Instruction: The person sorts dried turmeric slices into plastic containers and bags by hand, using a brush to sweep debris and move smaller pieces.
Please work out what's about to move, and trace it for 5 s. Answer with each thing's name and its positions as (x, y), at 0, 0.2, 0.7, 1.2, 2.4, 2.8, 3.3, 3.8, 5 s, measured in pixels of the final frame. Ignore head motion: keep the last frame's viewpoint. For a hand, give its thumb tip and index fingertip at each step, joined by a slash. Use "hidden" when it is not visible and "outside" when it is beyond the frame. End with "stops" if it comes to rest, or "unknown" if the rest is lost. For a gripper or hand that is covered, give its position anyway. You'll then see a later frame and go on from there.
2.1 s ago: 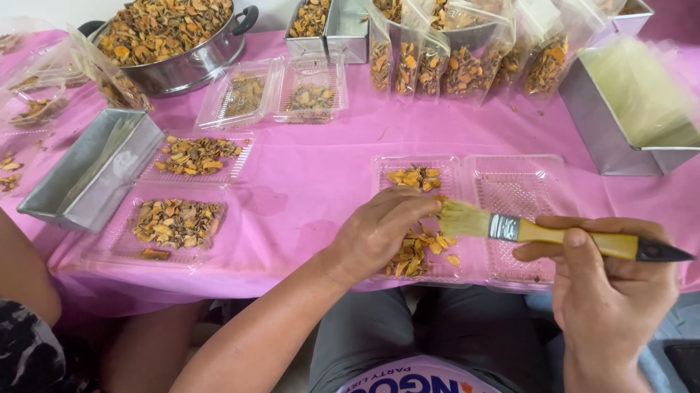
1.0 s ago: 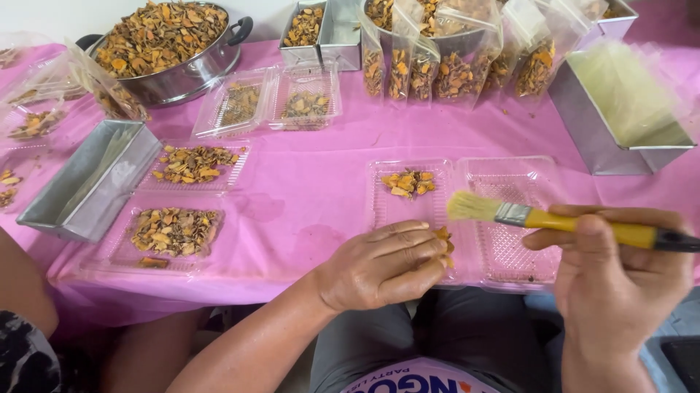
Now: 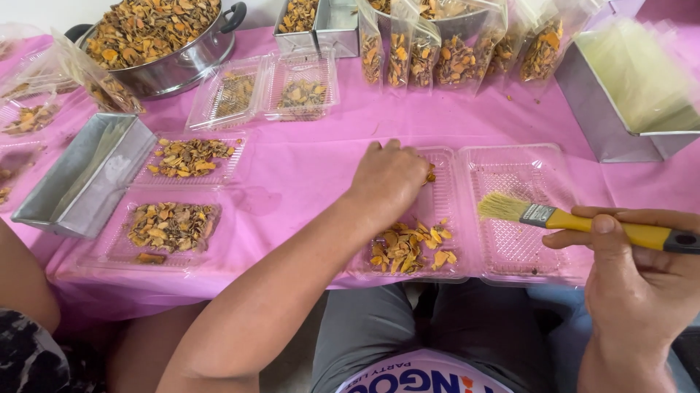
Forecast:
yellow-handled paintbrush: (582, 224) (579, 226) (574, 229) (545, 239) (524, 226) (509, 240) (523, 245) (503, 260) (587, 222)
left hand: (401, 191)/(406, 194) (425, 235)/(421, 243) (418, 239)/(423, 236) (434, 224)/(428, 232) (424, 207)/(427, 211) (426, 199)/(426, 197) (427, 202)/(430, 195) (421, 200)/(423, 190) (380, 166)/(395, 171)
right hand: (608, 209)/(606, 221) (608, 214)/(607, 223) (605, 217)/(607, 224) (563, 236)/(571, 234) (538, 221)/(544, 220) (522, 233)/(527, 235) (531, 253)/(533, 244) (522, 265)/(529, 257) (621, 223)/(629, 223)

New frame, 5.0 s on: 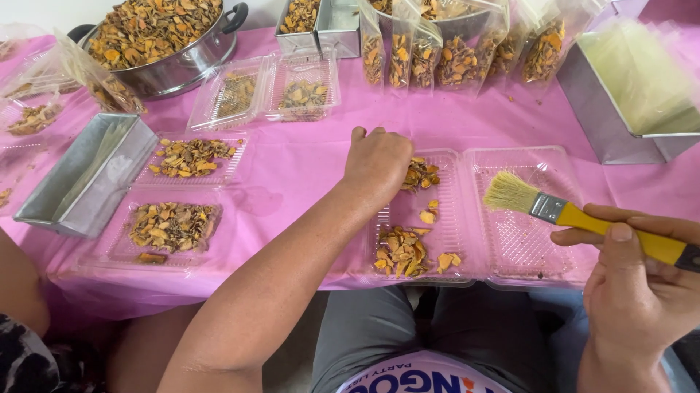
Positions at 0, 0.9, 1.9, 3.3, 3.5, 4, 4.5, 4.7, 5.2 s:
yellow-handled paintbrush: (588, 222) (575, 228) (562, 220) (562, 233) (561, 234) (560, 236) (557, 235) (559, 236) (565, 236)
tiny turmeric chip: (433, 204) hidden (420, 170) hidden hidden hidden hidden hidden hidden
left hand: (380, 165)/(395, 171) (398, 219)/(412, 215) (421, 170)/(424, 169) (383, 240)/(393, 246) (388, 243)/(395, 240) (389, 232)/(398, 235) (392, 236)/(406, 246) (410, 247)/(419, 257) (419, 248)/(421, 246)
right hand: (623, 223)/(631, 223) (608, 227)/(609, 230) (594, 220)/(601, 217) (592, 233)/(601, 230) (591, 233)/(595, 231) (589, 235)/(590, 231) (583, 232)/(572, 233) (586, 232)/(574, 233) (594, 236)/(592, 235)

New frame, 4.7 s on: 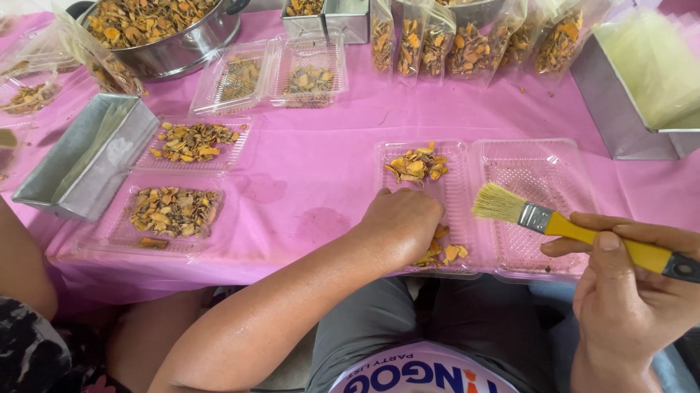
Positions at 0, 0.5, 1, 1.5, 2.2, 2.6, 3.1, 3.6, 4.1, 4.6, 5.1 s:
yellow-handled paintbrush: (577, 234) (584, 234) (581, 234) (553, 238) (574, 209) (604, 222) (608, 232) (604, 234) (604, 237) (603, 235) (548, 260)
oval orange turmeric slice: hidden hidden (454, 212) (444, 191) (456, 182) (448, 149) hidden hidden hidden hidden hidden
notched yellow turmeric slice: (455, 252) (455, 252) (455, 252) (455, 252) (455, 252) (455, 252) (455, 252) (455, 252) (450, 236) (445, 220) (440, 205)
left hand: (418, 240)/(428, 251) (428, 242)/(430, 240) (448, 220)/(455, 219) (444, 201)/(445, 200) (453, 192)/(453, 183) (442, 152)/(443, 154) (425, 158)/(429, 160) (435, 256)/(443, 261) (428, 264)/(445, 268) (452, 239)/(459, 247) (439, 207)/(440, 201)
right hand: (607, 230)/(594, 231) (616, 235)/(613, 234) (615, 237)/(614, 232) (582, 240)/(581, 239) (613, 210)/(616, 212) (645, 226)/(646, 222) (652, 232)/(647, 230) (649, 237)/(645, 232) (649, 240)/(646, 234) (654, 245)/(648, 233) (572, 262)/(582, 258)

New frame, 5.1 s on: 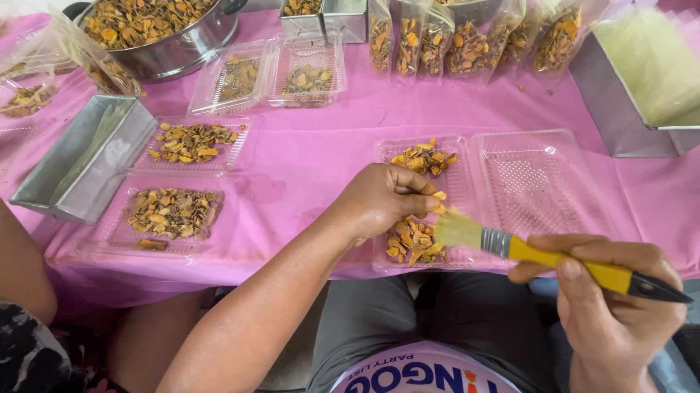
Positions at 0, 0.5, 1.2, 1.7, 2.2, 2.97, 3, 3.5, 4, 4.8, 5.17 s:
yellow-handled paintbrush: (547, 257) (571, 230) (593, 235) (582, 238) (584, 240) (583, 236) (584, 237) (557, 238) (589, 227) (570, 249) (587, 254)
notched yellow turmeric slice: (439, 202) (434, 176) hidden hidden hidden hidden hidden hidden hidden hidden hidden
dark orange turmeric slice: hidden hidden hidden hidden (445, 208) (450, 207) (452, 208) (450, 203) (449, 199) (428, 145) hidden
left hand: (438, 204)/(439, 199) (433, 176)/(433, 176) (393, 186)/(406, 200) (410, 236)/(419, 246) (437, 212)/(438, 220) (450, 220)/(448, 208) (452, 221)/(450, 208) (445, 206)/(443, 194) (450, 210)/(448, 195) (432, 151)/(430, 145) (386, 155)/(401, 163)
right hand: (571, 258)/(581, 254) (594, 231)/(607, 229) (625, 239)/(635, 234) (618, 241)/(626, 237) (628, 248)/(628, 244) (624, 244)/(617, 236) (627, 246)/(614, 240) (592, 243)/(605, 231) (625, 233)/(619, 232) (602, 250)/(608, 246) (625, 255)/(628, 251)

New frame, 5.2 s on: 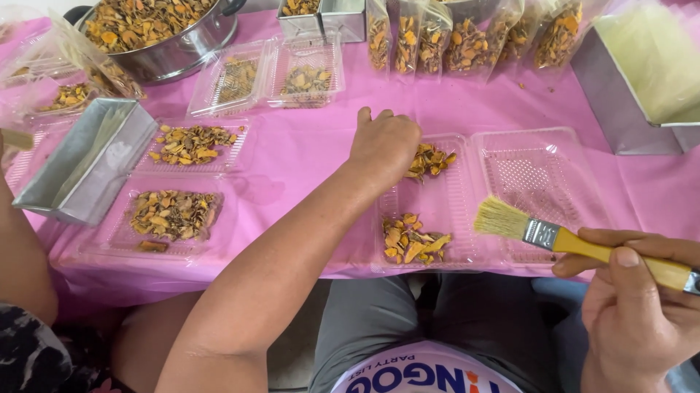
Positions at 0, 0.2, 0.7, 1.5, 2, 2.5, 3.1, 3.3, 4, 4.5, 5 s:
yellow-handled paintbrush: (585, 250) (583, 249) (579, 247) (581, 247) (581, 249) (558, 244) (566, 252) (545, 238) (543, 246) (589, 241) (591, 243)
long yellow turmeric slice: (437, 243) (437, 243) (437, 243) (452, 237) hidden hidden (448, 194) (444, 182) (445, 164) (440, 161) (436, 157)
left hand: (384, 153)/(399, 161) (379, 154)/(397, 162) (398, 228)/(399, 241) (417, 240)/(420, 252) (409, 235)/(420, 249) (436, 226)/(446, 216) (436, 207)/(442, 182) (434, 198)/(438, 174) (435, 179)/(432, 159) (420, 156)/(436, 153) (439, 208)/(431, 219)
right hand: (624, 251)/(626, 247) (623, 250)/(624, 248) (618, 250)/(617, 251) (619, 251)/(619, 254) (619, 251)/(619, 257) (584, 238)/(573, 241) (593, 257)/(603, 256) (572, 241)/(586, 242) (559, 246)/(570, 245) (617, 242)/(618, 239) (625, 247)/(632, 242)

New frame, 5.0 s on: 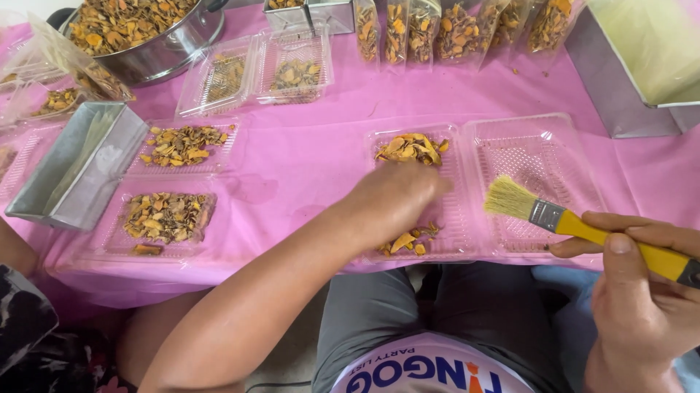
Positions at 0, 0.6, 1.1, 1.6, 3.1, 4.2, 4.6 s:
yellow-handled paintbrush: (586, 231) (573, 236) (569, 238) (570, 240) (563, 253) (570, 240) (583, 242)
left hand: (432, 200)/(425, 212) (403, 237)/(408, 231) (404, 233)/(400, 243) (413, 243)/(401, 240) (442, 175)/(433, 184) (432, 134)/(428, 133) (413, 150)/(423, 159)
right hand: (621, 235)/(629, 230) (605, 238)/(613, 231) (597, 241)/(606, 232) (599, 241)/(606, 233) (602, 258)/(610, 255) (598, 237)/(599, 243) (610, 238)/(621, 246)

